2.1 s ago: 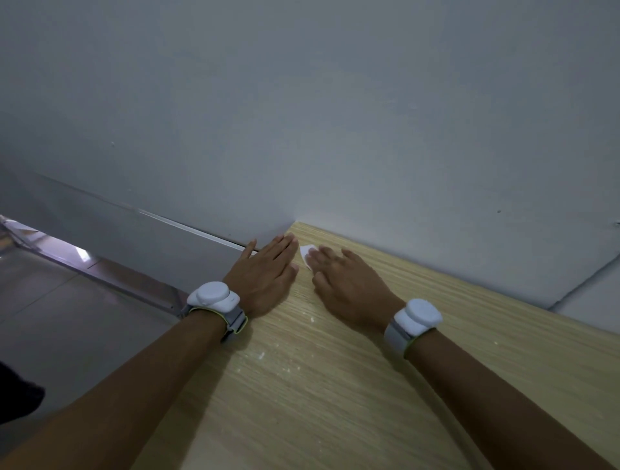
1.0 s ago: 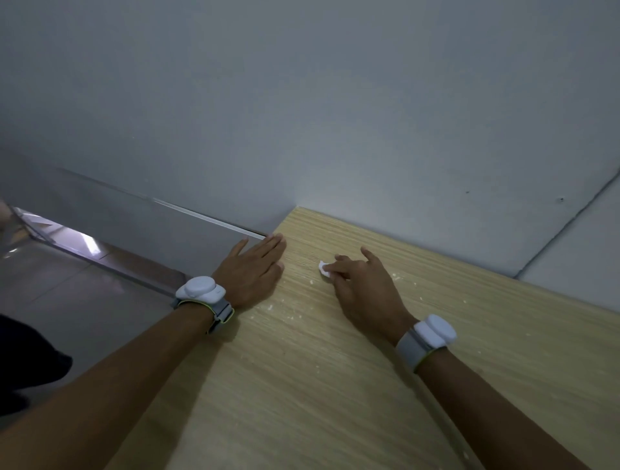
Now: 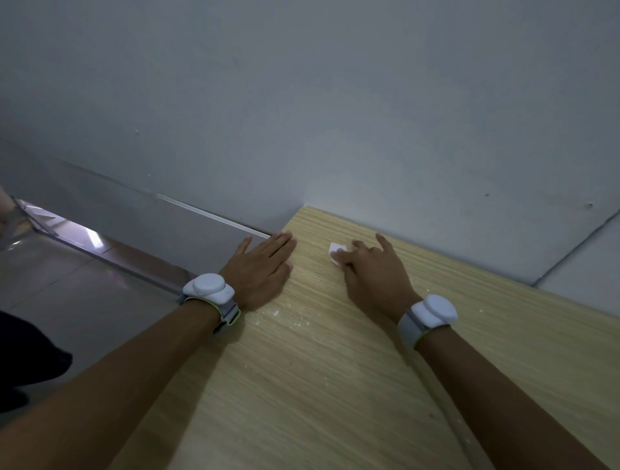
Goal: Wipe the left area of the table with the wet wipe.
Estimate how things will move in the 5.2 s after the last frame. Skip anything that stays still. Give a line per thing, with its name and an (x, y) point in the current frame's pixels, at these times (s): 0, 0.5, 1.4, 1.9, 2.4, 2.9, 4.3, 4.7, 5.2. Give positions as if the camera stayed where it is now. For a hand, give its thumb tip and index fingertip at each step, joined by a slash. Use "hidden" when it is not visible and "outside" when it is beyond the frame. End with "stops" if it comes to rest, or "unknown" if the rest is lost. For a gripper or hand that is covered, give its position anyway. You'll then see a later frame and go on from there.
white wet wipe: (336, 252) (311, 262) (321, 228) (295, 245) (316, 288) (317, 302) (296, 306) (302, 295) (283, 306)
left hand: (288, 260)/(293, 236) (286, 258)/(293, 233) (281, 251)/(280, 228) (280, 252)/(278, 229) (265, 279)/(271, 249) (263, 285)/(276, 261) (267, 283)/(281, 257) stops
right hand: (348, 262)/(335, 256) (326, 271)/(310, 264) (326, 247)/(317, 233) (306, 260)/(295, 247) (334, 299)/(315, 285) (329, 315)/(317, 310) (307, 319)/(298, 321) (309, 325)/(300, 295) (294, 332)/(286, 322)

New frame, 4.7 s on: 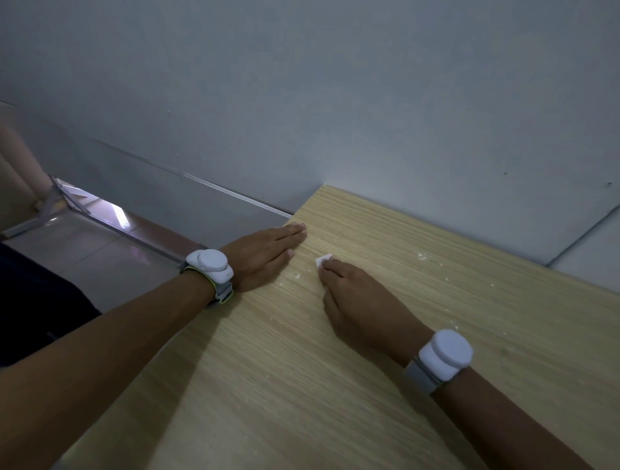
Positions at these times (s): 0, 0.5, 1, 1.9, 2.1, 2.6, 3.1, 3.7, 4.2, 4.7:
white wet wipe: (323, 261) (305, 269) (311, 270) (301, 273) (281, 282) (288, 284) (302, 280) (321, 289) (383, 249) (395, 269)
left hand: (290, 249)/(303, 230) (289, 250)/(303, 230) (289, 251)/(303, 231) (291, 250)/(306, 228) (290, 249)/(305, 228) (289, 249)/(303, 227) (289, 247)/(304, 226) (285, 249)/(294, 241) (368, 228)/(372, 246) (377, 258)/(383, 245)
right hand: (328, 287)/(320, 261) (315, 292)/(307, 284) (317, 274)/(312, 283) (309, 280)/(303, 285) (292, 286)/(280, 287) (305, 291)/(285, 284) (311, 295)/(294, 287) (336, 298)/(327, 291) (400, 263)/(388, 262) (409, 266)/(403, 264)

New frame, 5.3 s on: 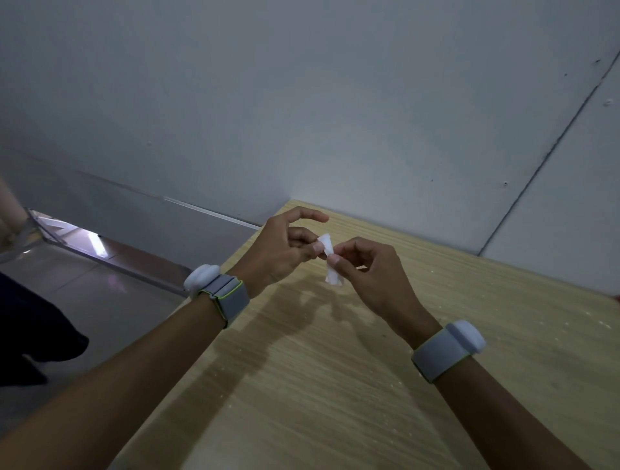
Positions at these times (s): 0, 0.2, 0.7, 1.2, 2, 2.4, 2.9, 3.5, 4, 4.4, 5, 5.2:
white wet wipe: (329, 258) (329, 261) (336, 256) (246, 294) (258, 299) (262, 287) (261, 288) (246, 303) (249, 320) (225, 347) (209, 387) (224, 357)
left hand: (320, 247)/(325, 221) (317, 248)/(321, 220) (297, 250)/(303, 239) (256, 263)/(273, 251) (266, 259)/(278, 242) (266, 258)/(279, 242) (265, 258)/(278, 243) (258, 264)/(273, 250) (245, 284)/(261, 264) stops
right hand: (331, 256)/(330, 255) (336, 256)/(329, 258) (354, 245)/(345, 253) (267, 305)/(243, 301) (276, 296)/(256, 278) (277, 299)/(269, 289) (272, 303)/(268, 296) (250, 333)/(242, 304) (260, 341)/(246, 323) (261, 362)/(236, 359) (233, 397)/(217, 390) (240, 374)/(220, 364)

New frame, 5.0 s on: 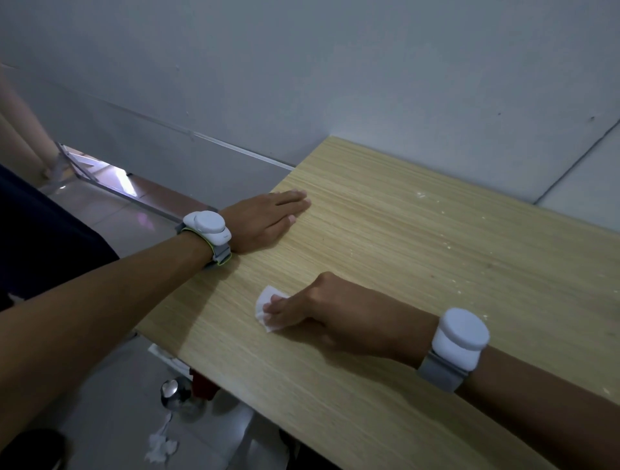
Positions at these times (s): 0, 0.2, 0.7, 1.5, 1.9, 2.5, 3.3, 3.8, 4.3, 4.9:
white wet wipe: (269, 307) (281, 282) (241, 283) (278, 311) (285, 292) (318, 275) (352, 263) (335, 258) (347, 241) (309, 311)
left hand: (290, 216)/(307, 199) (291, 215)/(307, 199) (291, 214)/(308, 199) (294, 215)/(307, 201) (300, 213)/(309, 203) (301, 211)/(311, 203) (306, 208)/(309, 204) (304, 201)/(308, 201) (316, 213)/(313, 188) (318, 212)/(312, 188)
right hand: (294, 317)/(275, 311) (298, 298)/(277, 288) (256, 299)/(238, 292) (311, 328)/(284, 323) (311, 310)/(285, 305) (337, 294)/(312, 283) (358, 278)/(344, 277) (356, 266)/(338, 266) (360, 275)/(338, 246) (344, 335)/(311, 317)

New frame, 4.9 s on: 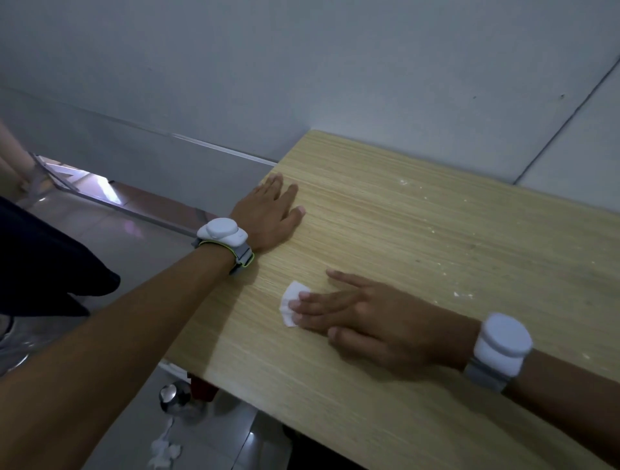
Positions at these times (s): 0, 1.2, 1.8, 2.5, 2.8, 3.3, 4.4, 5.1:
white wet wipe: (294, 303) (350, 204) (363, 186) (344, 173) (374, 156) (372, 162) (399, 158) (412, 155)
left hand: (299, 206)/(293, 183) (319, 191)/(328, 175) (334, 182)/(334, 165) (327, 171)/(334, 156) (330, 170)/(336, 156) (340, 172)/(341, 155) (342, 170)/(341, 153) (364, 174)/(366, 157)
right hand: (329, 325)/(296, 309) (373, 225)/(349, 210) (379, 200)/(359, 192) (358, 189)/(338, 185) (377, 171)/(368, 168) (384, 172)/(368, 168) (400, 155)/(413, 179) (418, 164)/(411, 172)

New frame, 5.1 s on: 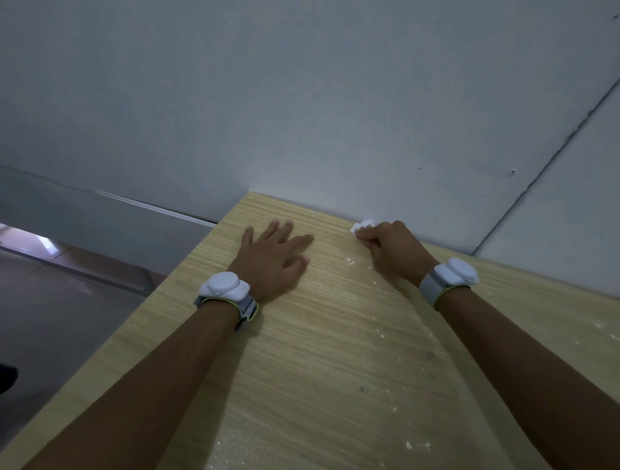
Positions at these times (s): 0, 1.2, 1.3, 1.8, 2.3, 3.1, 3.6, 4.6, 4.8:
white wet wipe: (362, 228) (347, 254) (353, 242) (358, 228) (342, 235) (365, 238) (377, 242) (363, 242) (380, 234)
right hand: (368, 239)/(362, 246) (359, 265)/(350, 269) (363, 253)/(352, 255) (372, 247)/(354, 245) (357, 240)/(342, 245) (374, 250)/(364, 256) (391, 252)/(383, 259) (366, 253)/(366, 266) (380, 243)/(377, 252)

